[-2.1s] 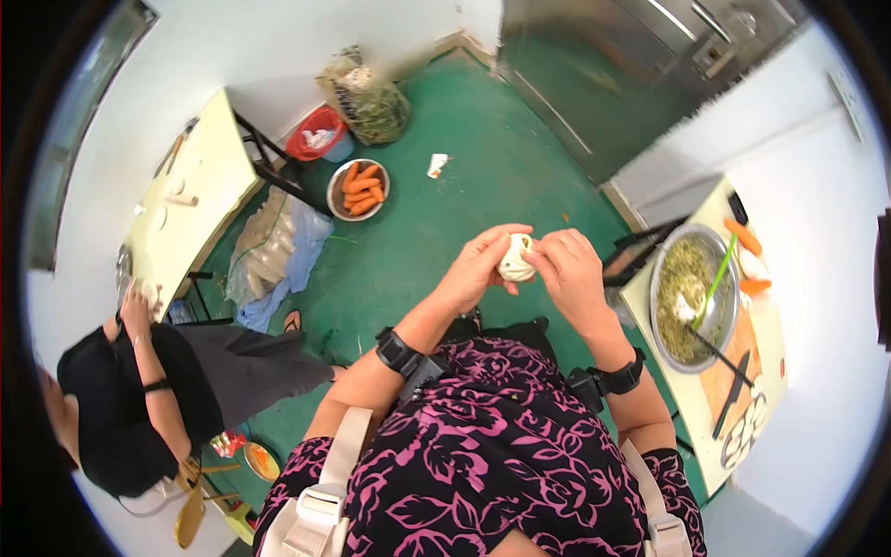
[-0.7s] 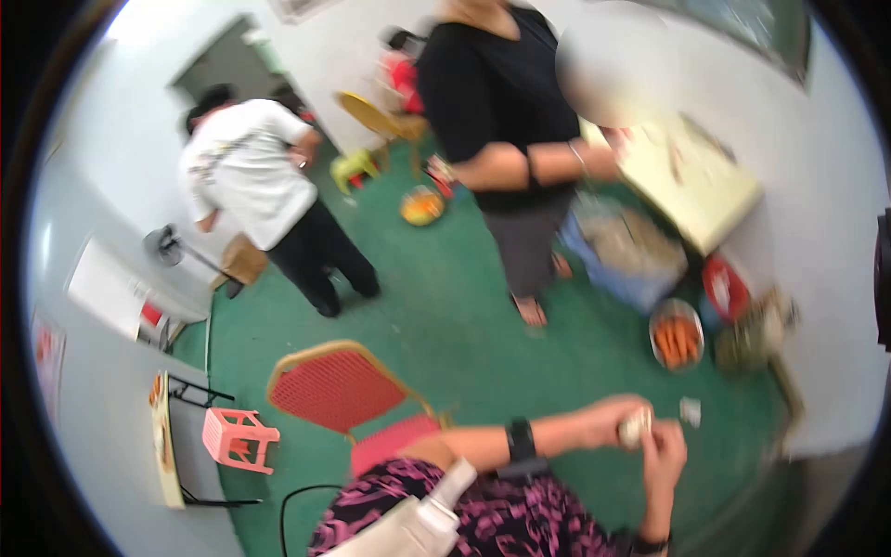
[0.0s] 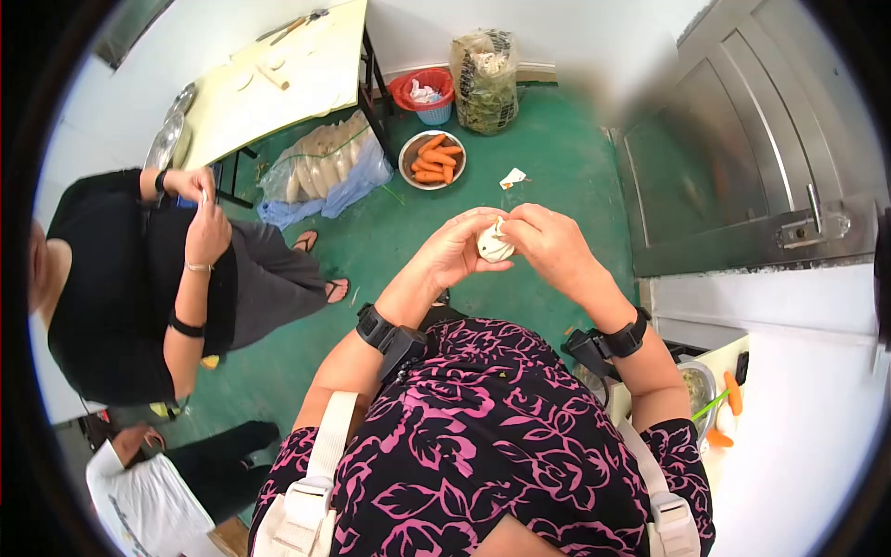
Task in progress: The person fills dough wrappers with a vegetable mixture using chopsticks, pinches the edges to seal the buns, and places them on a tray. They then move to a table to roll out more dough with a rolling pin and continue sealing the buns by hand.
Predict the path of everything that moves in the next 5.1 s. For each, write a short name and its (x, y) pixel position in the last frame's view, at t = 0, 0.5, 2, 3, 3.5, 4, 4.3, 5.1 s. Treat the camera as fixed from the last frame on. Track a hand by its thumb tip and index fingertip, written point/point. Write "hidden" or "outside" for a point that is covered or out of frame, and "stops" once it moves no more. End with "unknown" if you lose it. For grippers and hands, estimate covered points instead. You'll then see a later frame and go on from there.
pleated white bun: (494, 242) (460, 215) (438, 201) (523, 259) (388, 218) (351, 207) (334, 192) (288, 103)
left hand: (491, 213)/(506, 216) (463, 188)/(481, 197) (436, 167)/(465, 195) (521, 235)/(543, 239) (386, 194)/(410, 192) (355, 175)/(379, 187) (342, 156)/(367, 181) (272, 108)/(293, 89)
right hand: (514, 239)/(513, 230) (475, 215)/(479, 205) (449, 204)/(457, 189) (540, 269)/(550, 269) (406, 221)/(410, 220) (368, 213)/(362, 204) (341, 186)/(329, 178) (296, 111)/(272, 95)

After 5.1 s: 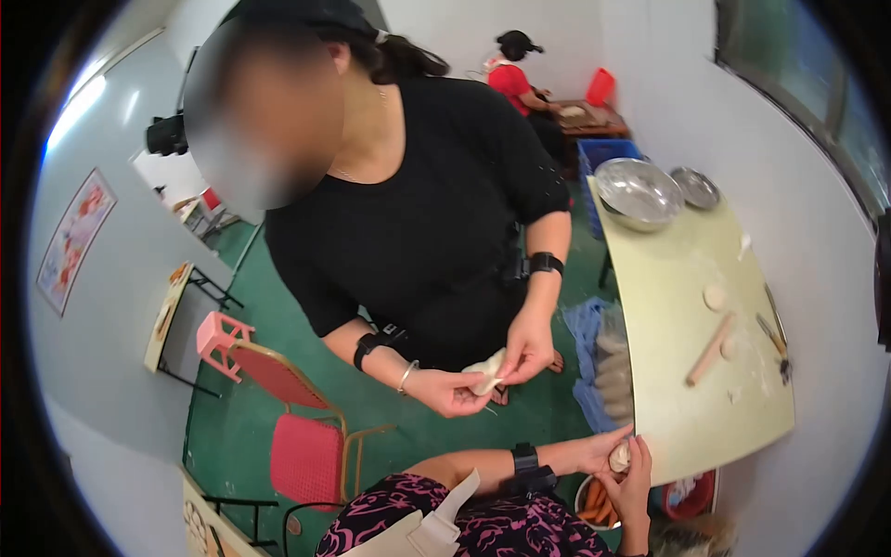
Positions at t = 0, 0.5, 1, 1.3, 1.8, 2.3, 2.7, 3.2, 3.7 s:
pleated white bun: (621, 457) (624, 436) (640, 437) (630, 441) (616, 456) (665, 417) (698, 409) (714, 377) (738, 364)
left hand: (632, 424)/(646, 451) (604, 403)/(616, 429) (637, 419)/(646, 430) (636, 424)/(641, 436) (627, 447)/(627, 446) (672, 403)/(670, 401) (671, 391)/(662, 389) (654, 386)/(651, 388) (653, 397)/(648, 399)
right hand: (599, 477)/(634, 442) (613, 447)/(631, 423) (665, 441)/(662, 428) (652, 433)/(635, 430) (645, 447)/(619, 446) (680, 414)/(666, 410) (709, 394)/(706, 396) (715, 374)/(727, 374) (732, 362)/(742, 360)

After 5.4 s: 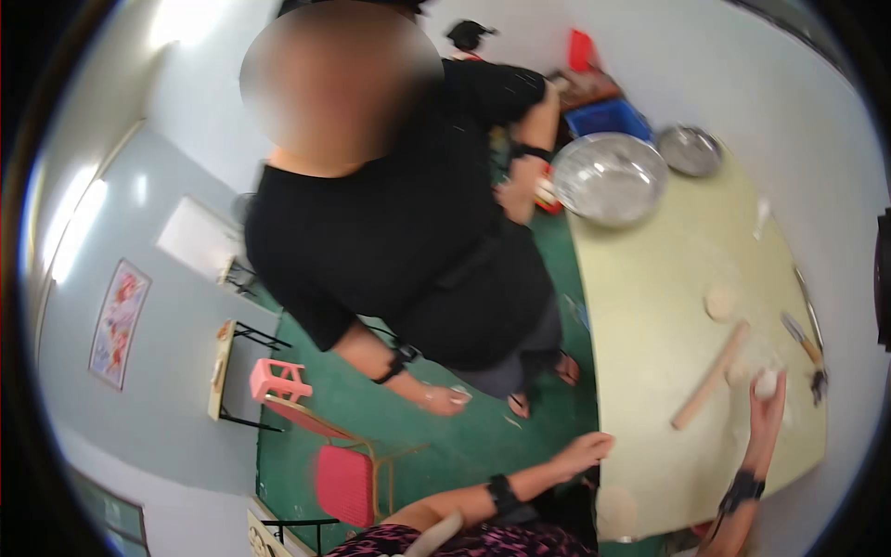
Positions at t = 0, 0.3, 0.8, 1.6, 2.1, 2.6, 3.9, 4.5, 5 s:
pleated white bun: (766, 383) (670, 424) (655, 448) (660, 445) (646, 453) (657, 455) (776, 388) (776, 388) hidden
left hand: (612, 439)/(615, 439) (673, 383)/(690, 394) (663, 406)/(682, 430) (650, 410)/(677, 425) (653, 418)/(671, 433) (647, 406)/(666, 418) (635, 418)/(644, 424) (626, 449)/(630, 453) (583, 466)/(582, 466)
right hand: (775, 375)/(770, 365) (672, 420)/(682, 409) (646, 451)/(654, 442) (661, 438)/(668, 427) (637, 454)/(657, 435) (679, 440)/(670, 430) (751, 423)/(753, 421) (634, 498)/(653, 484) (640, 527)/(659, 523)

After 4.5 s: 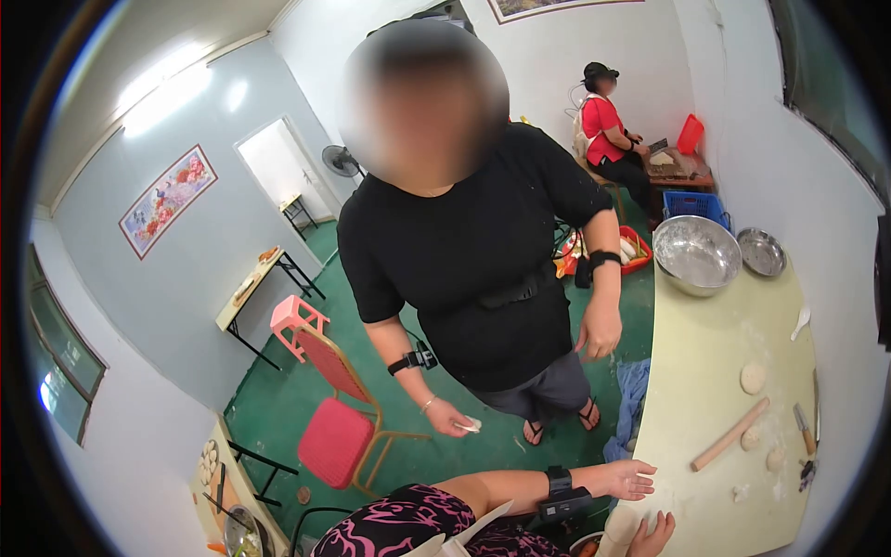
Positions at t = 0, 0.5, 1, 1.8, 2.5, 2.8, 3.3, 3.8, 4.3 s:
flat round dough wrapper: (620, 525) (620, 525) (625, 518) (626, 523) (619, 542) stops
left hand: (656, 467)/(652, 477) (608, 479)/(602, 483) (621, 513)/(613, 511) (622, 511)/(620, 497) (621, 540)/(626, 535) (624, 539)/(622, 536) (619, 543)/(625, 537) (619, 538)/(625, 534) (624, 535)/(625, 532)
right hand: (643, 519)/(661, 512) (638, 549)/(655, 550) (627, 527)/(645, 526) (615, 552)/(618, 556) (618, 548)/(622, 554) (622, 546)/(627, 553) (626, 549)/(628, 552) (624, 543)/(629, 546) (624, 540)/(635, 541)

